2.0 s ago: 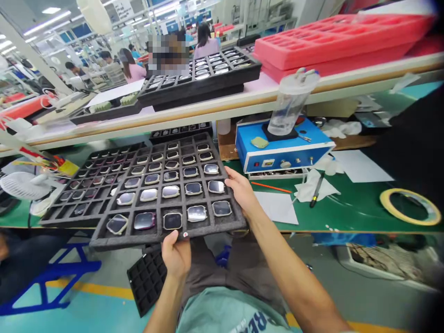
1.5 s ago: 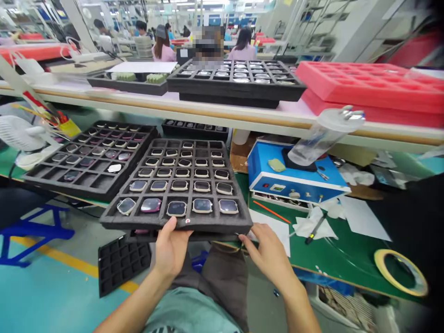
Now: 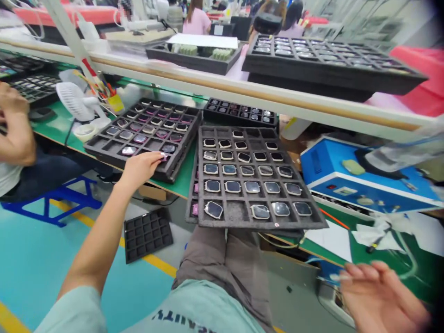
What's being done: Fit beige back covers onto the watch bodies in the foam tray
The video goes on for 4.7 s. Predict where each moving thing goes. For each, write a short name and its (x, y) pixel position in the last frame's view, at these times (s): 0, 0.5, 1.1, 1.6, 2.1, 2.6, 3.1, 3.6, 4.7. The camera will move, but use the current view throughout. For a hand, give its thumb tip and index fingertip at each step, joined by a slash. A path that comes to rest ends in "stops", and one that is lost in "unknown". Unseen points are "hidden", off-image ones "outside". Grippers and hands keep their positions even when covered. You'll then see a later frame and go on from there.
dark grey foam tray of watches: (248, 176) (248, 176) (236, 166) (245, 171) (244, 160) stops
clear air tube with metal nozzle: (340, 271) (335, 232) (331, 196) (339, 166) (351, 149) (349, 163) (371, 193) (415, 221) (375, 212)
beige watch body: (302, 209) (302, 209) (305, 204) (295, 207) (272, 202) (269, 192) (265, 184) (267, 188) (270, 199)
beige watch body: (293, 189) (293, 189) (298, 179) (295, 184) (286, 179) (292, 177) stops
beige watch body: (285, 171) (285, 171) (290, 163) (288, 168) (282, 163) stops
left hand: (161, 160)/(165, 159) (176, 154)/(173, 151) (212, 156)/(207, 141) (223, 160)/(220, 136) (247, 212)/(262, 193) (297, 201)/(303, 206) (304, 181)/(289, 171) (317, 185)/(304, 174) (312, 193)/(308, 184)
right hand: (384, 275)/(365, 251) (343, 157)/(330, 154) (358, 198)/(351, 205) (354, 172)/(344, 167) (357, 153)/(340, 146) (348, 165)/(337, 158) (340, 181)/(337, 178) (373, 200)/(373, 196) (339, 197)/(338, 192)

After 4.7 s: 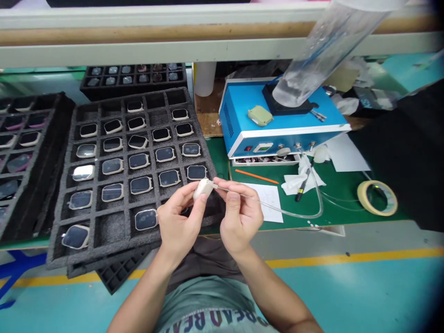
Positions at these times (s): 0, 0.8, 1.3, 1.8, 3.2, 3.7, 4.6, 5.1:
dark grey foam tray of watches: (139, 170) (139, 170) (139, 170) (139, 170) (139, 170) (139, 170) (139, 170) (134, 180)
clear air tube with metal nozzle: (265, 204) (265, 205) (265, 202) (266, 201) (266, 200) (266, 200) (265, 210) (242, 222)
beige watch body: (203, 189) (203, 189) (202, 188) (199, 186) (199, 187) (199, 187) (199, 204) (199, 213)
beige watch body: (197, 172) (197, 172) (197, 172) (197, 172) (197, 172) (197, 172) (197, 172) (188, 185)
beige watch body: (191, 149) (191, 149) (191, 149) (191, 149) (191, 149) (191, 149) (191, 149) (185, 159)
left hand: (207, 195)/(203, 183) (206, 194)/(204, 183) (205, 194)/(203, 183) (204, 191)/(200, 179) (205, 191)/(200, 180) (204, 191)/(201, 180) (211, 214)/(210, 205) (48, 259)/(46, 248)
right hand: (232, 193)/(227, 189) (231, 192)/(226, 189) (230, 193)/(225, 189) (230, 190)/(224, 187) (231, 190)/(223, 187) (231, 190)/(224, 187) (234, 190)/(235, 190) (217, 194)/(217, 193)

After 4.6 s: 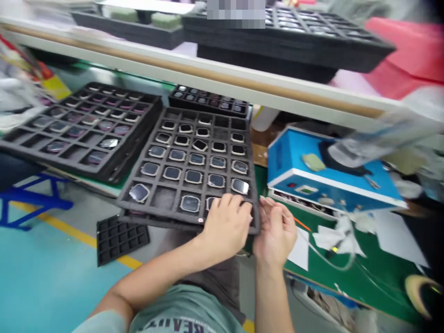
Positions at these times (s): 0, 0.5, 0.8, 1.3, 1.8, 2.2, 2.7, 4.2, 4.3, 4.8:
dark grey foam tray of watches: (196, 166) (188, 166) (185, 160) stops
clear air tube with metal nozzle: (300, 234) (271, 237) (294, 229) (299, 193) (281, 196) (287, 193) (284, 193) stops
beige watch body: (234, 207) (228, 215) (222, 212) stops
beige watch body: (240, 186) (230, 187) (229, 184) (233, 186) (225, 179) (229, 169) (226, 175) stops
beige watch body: (240, 166) (233, 167) (229, 164) stops
left hand: (246, 217)/(246, 210) (115, 193)/(115, 186) (120, 184)/(102, 168) (222, 188)/(231, 188) (229, 183)/(224, 167) (232, 170)/(227, 160) (232, 180)/(223, 170) (232, 182)/(226, 170) stops
right hand: (275, 206)/(273, 208) (256, 204)/(254, 205) (273, 199)/(263, 197) (269, 168)/(259, 163) (251, 183)/(243, 180) (261, 179)/(254, 177) (254, 181)/(247, 176) (251, 182)/(245, 177) stops

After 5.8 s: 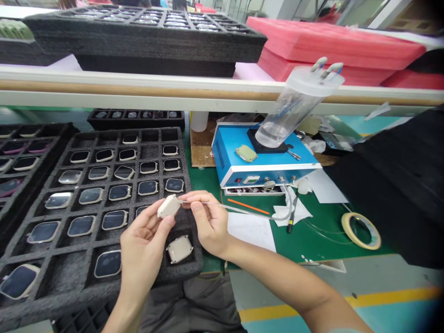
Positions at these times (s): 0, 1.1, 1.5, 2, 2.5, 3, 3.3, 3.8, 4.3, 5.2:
clear air tube with metal nozzle: (232, 208) (231, 208) (232, 208) (236, 202) (229, 180) (220, 199) (218, 198) stops
beige watch body: (169, 206) (169, 206) (169, 206) (183, 219) (178, 216) stops
left hand: (176, 213)/(166, 199) (177, 213)/(166, 199) (175, 213)/(165, 199) (177, 219)/(180, 205) (176, 193)/(182, 190) (170, 186)/(170, 180) (171, 184)/(163, 183) stops
right hand: (194, 204)/(185, 204) (194, 203)/(184, 204) (194, 204)/(185, 204) (207, 193)/(199, 193) (198, 178)/(194, 177) (192, 192)/(185, 189) stops

